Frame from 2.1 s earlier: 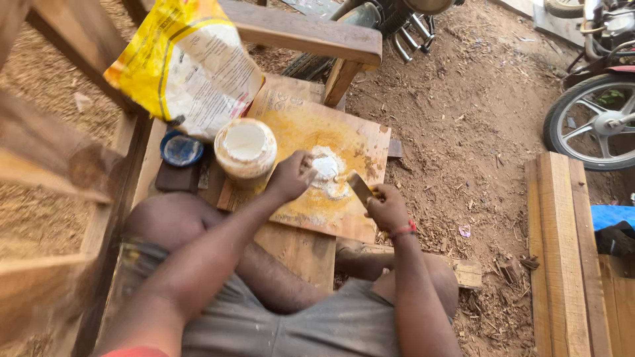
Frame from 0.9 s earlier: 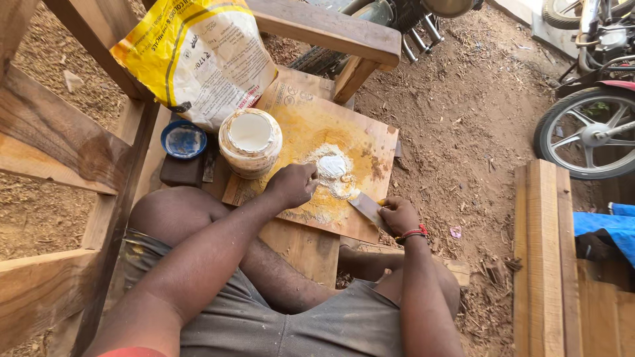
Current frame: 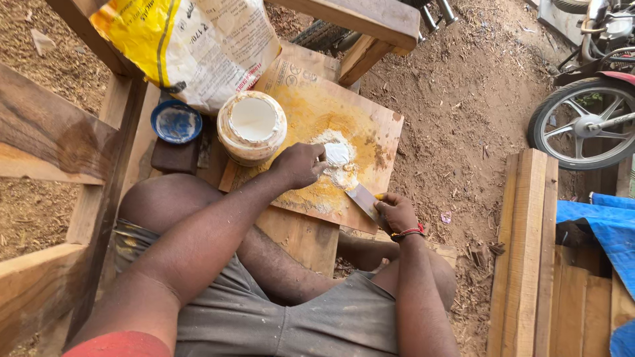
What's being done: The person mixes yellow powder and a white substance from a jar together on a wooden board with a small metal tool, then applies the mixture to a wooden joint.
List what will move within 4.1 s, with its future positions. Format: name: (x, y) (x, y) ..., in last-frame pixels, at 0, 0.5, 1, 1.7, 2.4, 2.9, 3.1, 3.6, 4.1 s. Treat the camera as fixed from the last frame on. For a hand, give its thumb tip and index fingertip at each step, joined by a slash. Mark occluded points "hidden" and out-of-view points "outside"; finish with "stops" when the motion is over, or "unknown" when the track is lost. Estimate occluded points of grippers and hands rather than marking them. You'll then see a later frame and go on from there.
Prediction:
flat metal scraper blade: (365, 201) (359, 201) (361, 200) (365, 189) (374, 176) (377, 173) (366, 169) (369, 154) (351, 165)
left hand: (323, 167)/(319, 162) (324, 169)/(319, 164) (323, 169)/(318, 164) (324, 170)/(319, 165) (326, 170)/(319, 166) (317, 156)/(323, 155) (315, 141)/(323, 137) (317, 145)/(313, 142) (317, 137)/(306, 142)
right hand: (376, 202)/(375, 199) (368, 202)/(369, 196) (369, 200)/(371, 198) (379, 185)/(374, 177) (391, 186)/(394, 180) (367, 172)/(370, 171) (362, 169)/(363, 164) (366, 156)/(367, 152) (348, 165)/(343, 160)

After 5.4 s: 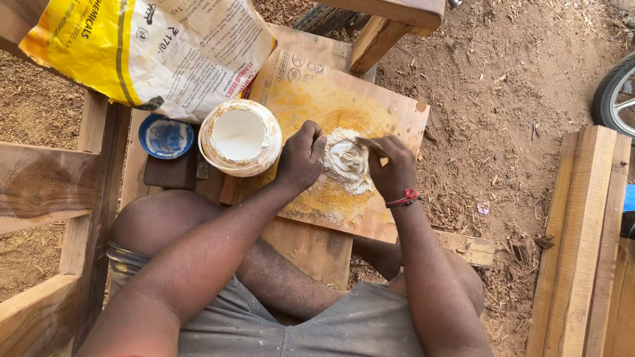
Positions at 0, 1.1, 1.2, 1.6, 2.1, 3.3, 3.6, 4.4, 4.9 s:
flat metal scraper blade: (375, 147) (364, 165) (363, 163) (361, 168) (355, 156) (373, 159) (369, 167) (374, 166) (355, 163)
right hand: (371, 148)/(365, 141) (363, 170)/(357, 163) (363, 168)/(357, 161) (361, 169)/(357, 163) (351, 162)/(354, 150) (372, 165)/(369, 146) (360, 171)/(372, 154) (360, 165)/(371, 157) (353, 163)/(352, 158)

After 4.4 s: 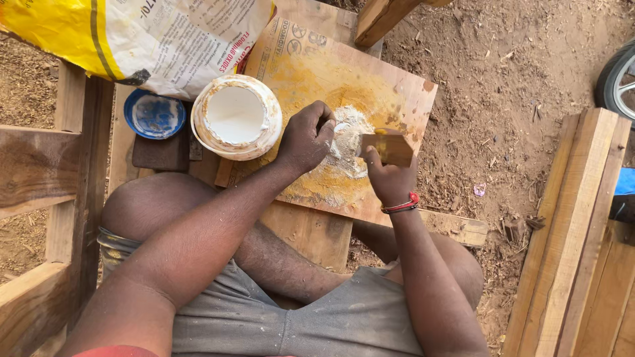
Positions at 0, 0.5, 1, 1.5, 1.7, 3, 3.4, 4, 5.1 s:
flat metal scraper blade: (386, 149) (367, 146) (367, 144) (362, 144) (357, 144) (375, 134) (355, 159) (361, 138) (370, 142)
left hand: (330, 122)/(327, 123) (330, 121)/(327, 122) (330, 121)/(327, 122) (328, 123)/(324, 124) (328, 125)/(324, 125) (330, 124)/(326, 124) (329, 119)/(325, 118) (326, 117)/(321, 116) (322, 109)/(322, 109)
right hand: (370, 147)/(383, 139) (365, 146)/(364, 140) (365, 147)/(362, 140) (360, 140)/(358, 136) (356, 142)/(353, 134) (377, 135)/(375, 127) (359, 163)/(355, 152) (360, 135)/(355, 129) (372, 138)/(370, 133)

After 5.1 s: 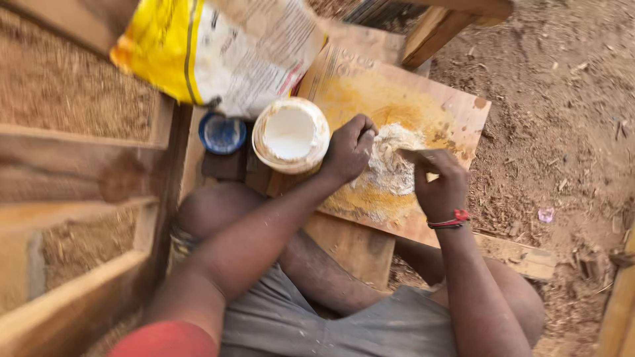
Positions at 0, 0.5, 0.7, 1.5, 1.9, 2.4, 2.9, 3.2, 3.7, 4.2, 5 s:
flat metal scraper blade: (419, 160) (428, 159) (418, 165) (434, 148) (419, 157) (412, 163) (456, 168) (432, 160) (430, 165) (424, 166) (413, 162)
left hand: (370, 131)/(370, 130) (369, 137)/(372, 137) (370, 136)/(374, 137) (365, 142)/(369, 144) (367, 145)/(370, 147) (372, 145)/(374, 145) (395, 144)/(398, 141) (373, 134)/(379, 133) (372, 140)/(375, 141) stops
right hand: (421, 156)/(418, 151) (419, 161)/(424, 153) (414, 165)/(419, 156) (431, 149)/(432, 141) (418, 159)/(416, 158) (413, 169)/(408, 161) (454, 167)/(453, 159) (421, 157)/(434, 143) (419, 162)/(420, 150) (415, 167)/(416, 163) (418, 160)/(415, 156)

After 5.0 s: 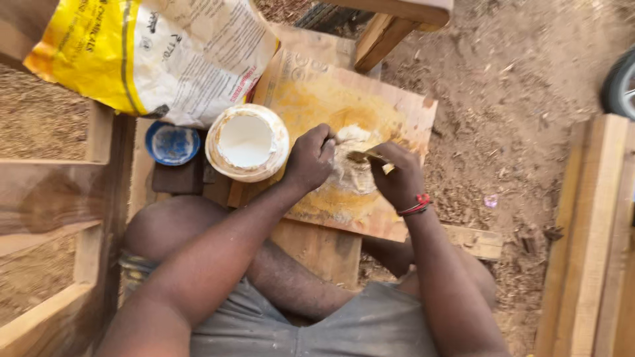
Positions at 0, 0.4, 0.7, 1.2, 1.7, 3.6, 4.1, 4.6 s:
flat metal scraper blade: (369, 158) (365, 166) (365, 159) (369, 147) (356, 131) (366, 177) (361, 174) (359, 175)
left hand: (331, 138)/(334, 137) (328, 135)/(330, 135) (323, 131)/(326, 132) (332, 132)/(335, 129) (322, 123)/(325, 116) (332, 139)/(334, 139) (320, 127)/(321, 129) (323, 126)/(324, 127)
right hand: (374, 155)/(371, 151) (364, 167)/(360, 164) (363, 162)/(363, 157) (373, 147)/(373, 144) (333, 133)/(331, 126) (362, 176)/(367, 178) (354, 173)/(357, 162) (346, 177)/(349, 173)

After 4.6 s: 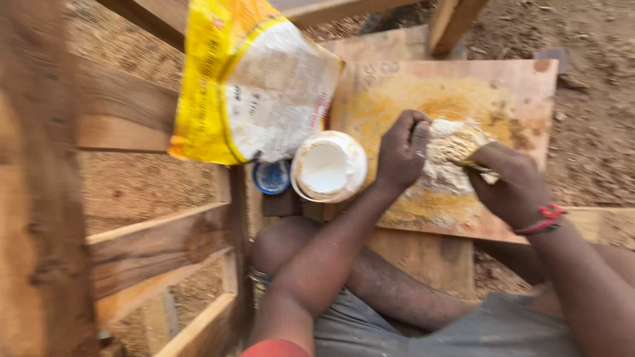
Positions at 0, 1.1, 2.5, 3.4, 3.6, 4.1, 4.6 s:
flat metal scraper blade: (476, 165) (480, 152) (486, 151) (507, 180) (479, 157) (487, 182) (490, 158)
left hand: (424, 123)/(426, 123) (437, 136)/(434, 135) (437, 123)/(435, 121) (442, 129)/(437, 129) stops
right hand: (460, 169)/(463, 164) (472, 153)/(478, 153) (480, 144)/(491, 149) (479, 180)/(506, 163) (449, 171)/(486, 153) (471, 188)/(470, 176) (476, 174)/(471, 166)

